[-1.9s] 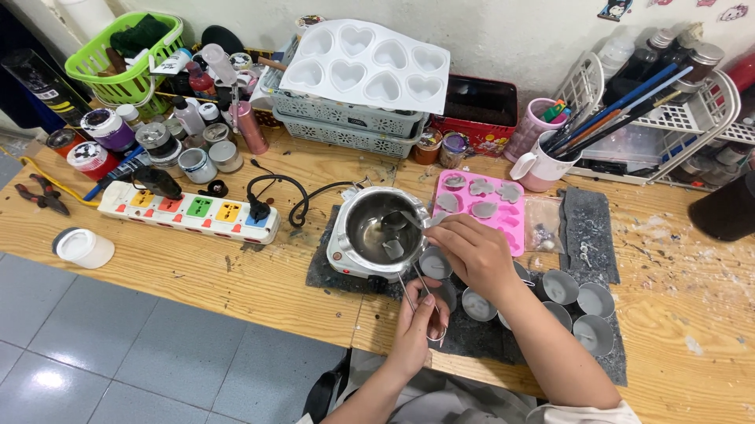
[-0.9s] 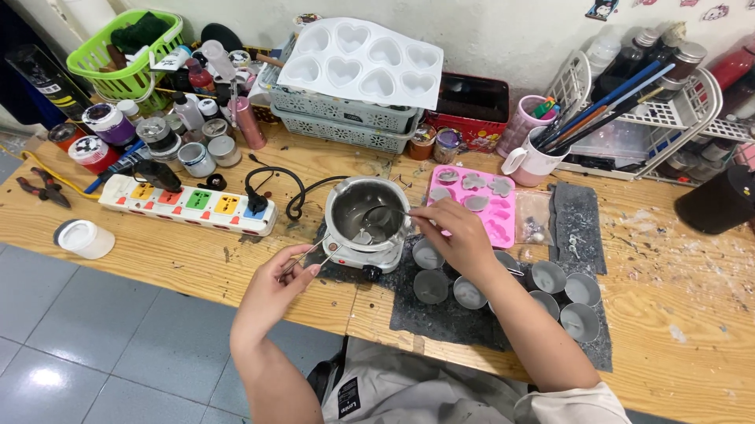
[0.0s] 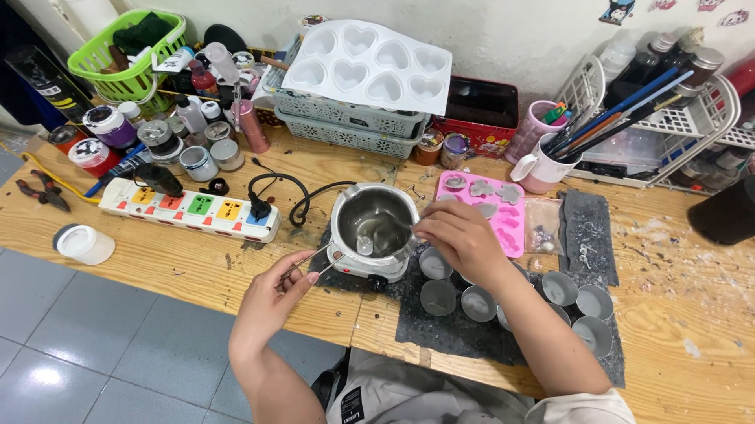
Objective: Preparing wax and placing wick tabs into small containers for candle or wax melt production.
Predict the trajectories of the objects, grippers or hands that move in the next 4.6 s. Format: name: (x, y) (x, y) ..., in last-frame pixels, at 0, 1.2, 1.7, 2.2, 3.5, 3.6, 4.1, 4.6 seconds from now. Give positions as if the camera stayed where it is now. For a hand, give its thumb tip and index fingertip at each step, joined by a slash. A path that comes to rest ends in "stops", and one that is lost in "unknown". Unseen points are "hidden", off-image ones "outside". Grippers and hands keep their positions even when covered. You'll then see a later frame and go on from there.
steel melting pot with wire handle: (375, 224) (383, 233) (387, 233) stops
metal spoon: (402, 228) (401, 214) (409, 210) (404, 222) (389, 261) (390, 260) (395, 269) (395, 269)
right hand: (423, 237)/(418, 227) (420, 230)/(418, 220) (429, 228)/(427, 217) (427, 240)/(420, 226) (419, 304)/(392, 288) (420, 302)/(393, 285) (499, 246)/(502, 234) (503, 277)/(509, 267)

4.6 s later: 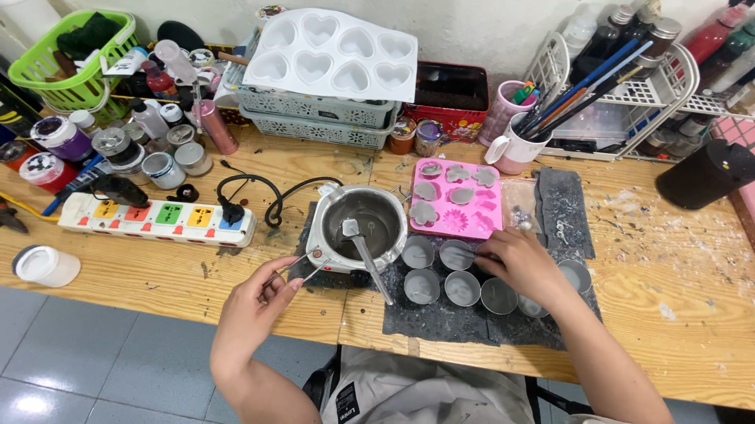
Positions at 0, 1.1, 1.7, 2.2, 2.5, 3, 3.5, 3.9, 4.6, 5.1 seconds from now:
black tweezers: (474, 254) hidden (391, 201) (393, 202) (396, 200) (404, 202) (413, 197) (409, 202) (426, 211) (581, 203)
small metal wick tab: hidden hidden hidden (380, 211) (382, 208) (388, 211) (398, 204) (390, 210) (398, 221) (533, 205)
right hand: (480, 263)/(486, 253) (403, 212)/(387, 205) (420, 200)/(407, 190) (422, 194)/(414, 186) (424, 192)/(415, 184) (429, 196)/(426, 186) (441, 194)/(435, 183) (439, 197)/(434, 186) (452, 208)/(446, 195) (599, 212)/(601, 202)

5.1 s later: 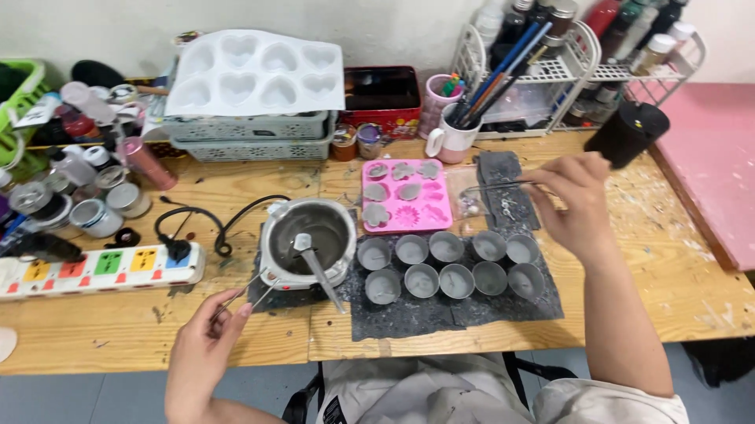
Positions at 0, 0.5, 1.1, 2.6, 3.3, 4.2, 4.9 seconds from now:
metal spoon: (321, 277) (321, 277) (321, 277) (321, 277) (330, 231) (322, 235) (323, 219)
black tweezers: (501, 185) (526, 200) (521, 202) hidden (501, 223) stops
small metal wick tab: (466, 192) (506, 199) (506, 202) hidden hidden hidden hidden
left hand: (248, 312)/(238, 294) (246, 307)/(236, 293) (246, 308)/(237, 294) (252, 316)/(244, 304) (253, 316)/(245, 307) (250, 314)/(241, 306) (242, 315)/(232, 308)
right hand: (524, 189)/(523, 180) (543, 202)/(545, 199) (534, 207)/(536, 199) (471, 234)/(474, 215) (348, 250)/(339, 239) (339, 257)/(329, 245) (356, 243)/(342, 231)

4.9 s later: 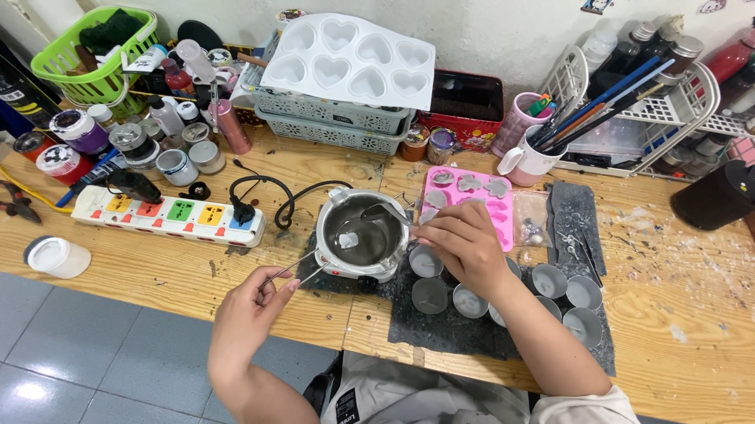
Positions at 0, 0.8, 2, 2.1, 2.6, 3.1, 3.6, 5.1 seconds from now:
metal spoon: (393, 213) (387, 223) (390, 233) (392, 229) (394, 230) (395, 221) (397, 219) (390, 239)
right hand: (425, 245)/(416, 230) (409, 252)/(403, 238) (417, 229)/(411, 222) (422, 224)/(416, 218) (419, 245)/(413, 233) (412, 245)/(407, 232) (415, 239)/(413, 229) (417, 253)/(411, 242)

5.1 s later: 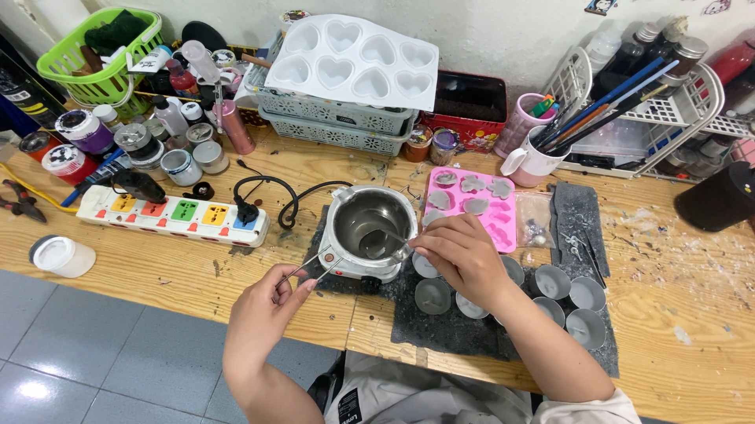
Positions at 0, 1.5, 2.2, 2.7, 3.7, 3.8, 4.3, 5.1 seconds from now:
metal spoon: (394, 239) (392, 227) (400, 217) (393, 236) (400, 234) (400, 217) stops

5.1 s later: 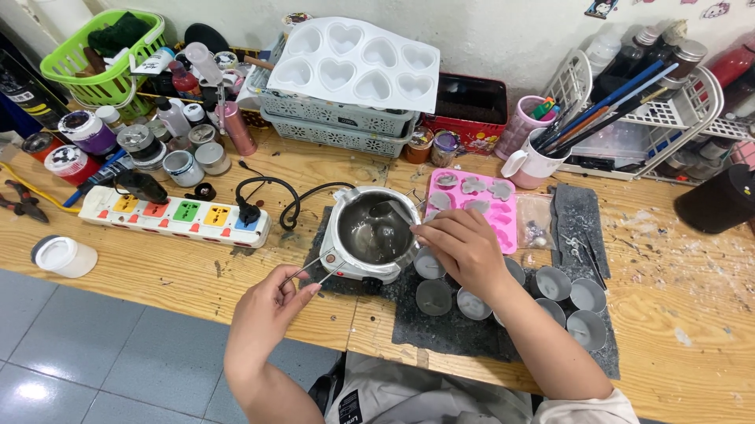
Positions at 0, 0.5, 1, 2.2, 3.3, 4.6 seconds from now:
metal spoon: (400, 212) (402, 241) (404, 224) (401, 236) (401, 218) (389, 207)
left hand: (318, 290)/(304, 280) (317, 291)/(304, 281) (317, 292)/(304, 282) (317, 293)/(304, 281) (318, 290)/(303, 280) (339, 316)/(333, 290)
right hand: (421, 242)/(415, 228) (432, 224)/(426, 224) (433, 224)/(428, 220) (430, 240)/(427, 233) (424, 245)/(420, 233) (427, 191)/(421, 189)

